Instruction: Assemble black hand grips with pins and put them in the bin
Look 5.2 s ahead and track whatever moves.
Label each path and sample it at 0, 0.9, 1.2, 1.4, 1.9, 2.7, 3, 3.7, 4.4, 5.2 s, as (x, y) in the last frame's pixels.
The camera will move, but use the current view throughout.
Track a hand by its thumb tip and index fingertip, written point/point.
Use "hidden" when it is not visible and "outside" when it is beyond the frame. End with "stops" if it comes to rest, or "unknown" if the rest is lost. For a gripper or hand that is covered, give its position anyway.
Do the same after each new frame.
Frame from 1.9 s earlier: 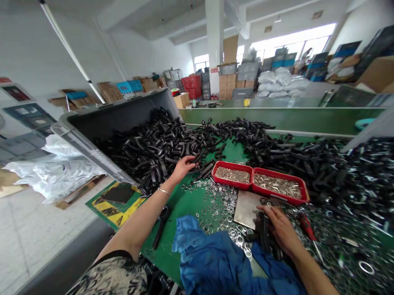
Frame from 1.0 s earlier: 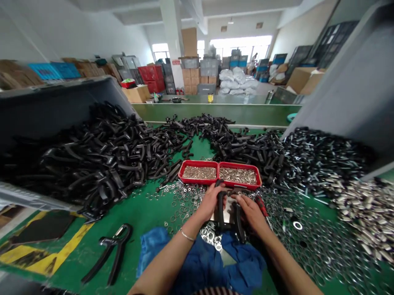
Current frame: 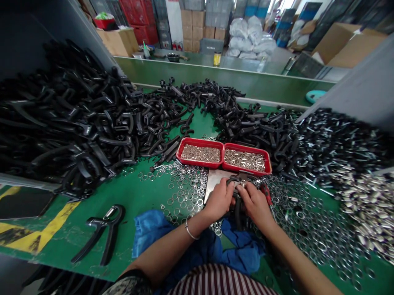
black hand grip with spring: (237, 205) (234, 206) (223, 196) (223, 196) (223, 196) (226, 197) (224, 197) (224, 196) (224, 201) (230, 200)
wooden-handled hammer: (266, 229) (266, 229) (266, 229) (266, 229) (266, 229) (266, 229) (266, 229) (262, 221) (269, 216) (264, 217)
right hand: (239, 187)/(241, 194) (236, 198)/(230, 197) (249, 163)/(248, 164) (244, 159)/(245, 159) (241, 156)/(239, 157) (243, 184)/(241, 184) (239, 180)/(239, 184) (248, 198)/(256, 198) (257, 203)/(250, 191) (252, 211)/(244, 194)

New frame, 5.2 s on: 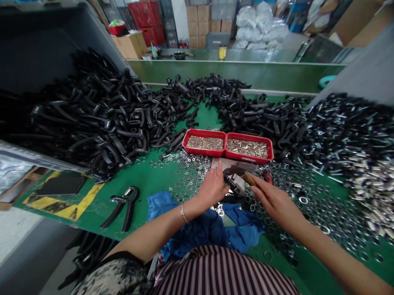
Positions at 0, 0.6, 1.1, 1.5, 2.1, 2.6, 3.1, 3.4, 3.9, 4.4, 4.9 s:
black hand grip with spring: (231, 184) (225, 177) stops
wooden-handled hammer: (261, 194) (295, 235) (289, 233) stops
red-handled awl: (268, 177) (268, 177) (265, 173) (246, 158) (245, 157) (233, 163) (242, 156) (241, 156) (226, 151) (242, 156) (228, 164)
left hand: (229, 186)/(224, 161) (223, 174)/(222, 162) (226, 182)/(224, 170) stops
right hand: (250, 190)/(243, 176) (283, 209)/(280, 212) (263, 174)/(271, 176) (238, 160)/(239, 162) (237, 159)/(239, 162) (227, 165)/(230, 165) (236, 158)/(238, 160) (234, 160)/(236, 162) (223, 159)/(226, 160) (236, 160)/(237, 162) (225, 165)/(225, 165)

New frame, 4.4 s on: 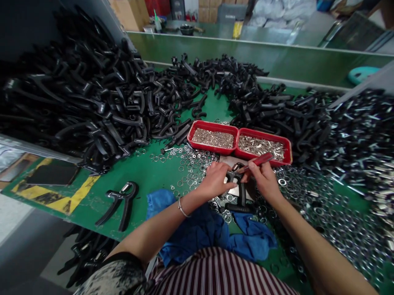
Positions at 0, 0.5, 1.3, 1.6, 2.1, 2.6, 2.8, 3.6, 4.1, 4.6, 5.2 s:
wooden-handled hammer: (302, 248) (302, 248) (302, 248) (302, 248) (302, 248) (302, 248) (302, 248) (302, 248) (303, 247) (307, 231) (269, 198)
red-handled awl: (260, 160) (242, 169) hidden hidden hidden hidden hidden (279, 185) stops
left hand: (236, 185)/(232, 171) (235, 183)/(232, 172) (206, 135)/(206, 135) (207, 132)/(207, 133) (218, 147)/(218, 147) (236, 174)/(232, 174) (238, 175)/(231, 174) (230, 179)/(230, 175) (219, 152)/(219, 152) (208, 138)/(207, 139) (220, 161)/(220, 163)
right hand: (251, 164)/(251, 165) (238, 169)/(238, 168) (225, 141)/(227, 144) (220, 141)/(221, 141) (221, 136)/(220, 136) (248, 167)/(251, 168) (249, 177)/(251, 179) (238, 179)/(236, 180) (273, 195)/(271, 191) (297, 231)/(305, 230) (259, 193)/(260, 198)

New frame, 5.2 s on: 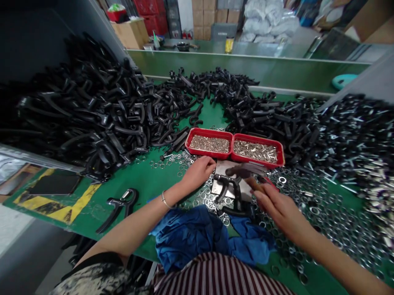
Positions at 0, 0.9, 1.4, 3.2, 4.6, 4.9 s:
black hand grip with spring: (230, 187) (233, 185) (235, 185) (121, 208) stops
wooden-handled hammer: (266, 198) (278, 206) (284, 182) hidden (274, 235) (274, 235)
left hand: (217, 165)/(216, 167) (234, 167)/(231, 168) (235, 181)/(233, 176) (171, 161)/(172, 162) (185, 168)/(187, 169) (183, 167)/(185, 164)
right hand: (254, 193)/(256, 198) (266, 191)/(263, 195) (270, 179)/(266, 183) unknown

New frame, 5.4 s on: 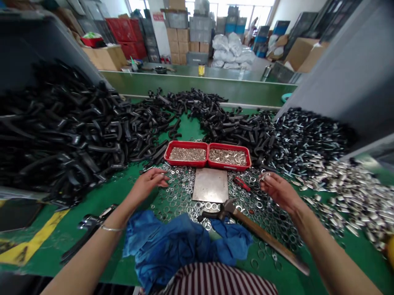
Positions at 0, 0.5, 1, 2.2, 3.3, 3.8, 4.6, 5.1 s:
metal coil spring: (263, 176) (214, 191) (209, 193) (221, 185) (231, 188) (232, 184) (216, 190) (191, 162)
hooked black grip handle: hidden hidden hidden hidden (140, 154) (209, 183) (211, 203) (194, 175)
left hand: (167, 176)/(168, 173) (204, 188)/(206, 184) (208, 192)/(208, 190) (142, 162)/(143, 157) (147, 160)/(146, 149) (211, 182)/(211, 181) (218, 199)/(218, 203) (198, 165)/(199, 167)
right hand: (264, 177)/(262, 176) (216, 189)/(218, 189) (214, 192)/(214, 192) (219, 188)/(220, 182) (230, 189)/(230, 185) (230, 185)/(230, 182) (216, 187)/(213, 187) (208, 175)/(209, 176)

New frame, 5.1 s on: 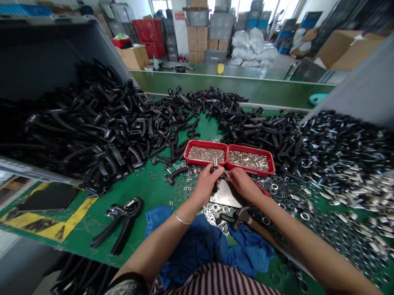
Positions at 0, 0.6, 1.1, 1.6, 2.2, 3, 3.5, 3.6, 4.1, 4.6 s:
metal coil spring: (215, 164) (224, 172) (220, 169) (218, 169) (222, 170) (226, 173) (224, 173) (226, 176) (223, 175) (234, 178)
hooked black grip handle: (217, 177) (228, 184) (227, 184) (226, 187) (227, 189) (225, 183) (228, 183) (228, 185) (228, 184) (232, 198)
black-knobbed adjusting screw: hidden hidden hidden hidden (242, 185) (234, 185) (234, 185) (234, 187) (234, 187) (236, 196)
left hand: (223, 168)/(222, 170) (230, 175)/(231, 176) (229, 171)/(230, 175) (226, 170)/(227, 174) (229, 173)/(231, 176) (231, 175)/(233, 179) (230, 175)/(234, 175) (231, 177)/(234, 177) (229, 177)/(231, 179) (236, 183)/(236, 185)
right hand: (229, 178)/(230, 180) (236, 184)/(235, 182) (262, 185)/(258, 185) (310, 180)/(309, 176) (239, 187)/(242, 184) (236, 180)/(235, 200) (232, 186)/(232, 194) (235, 184)/(232, 200) (231, 190)/(235, 196) (234, 198)/(236, 205)

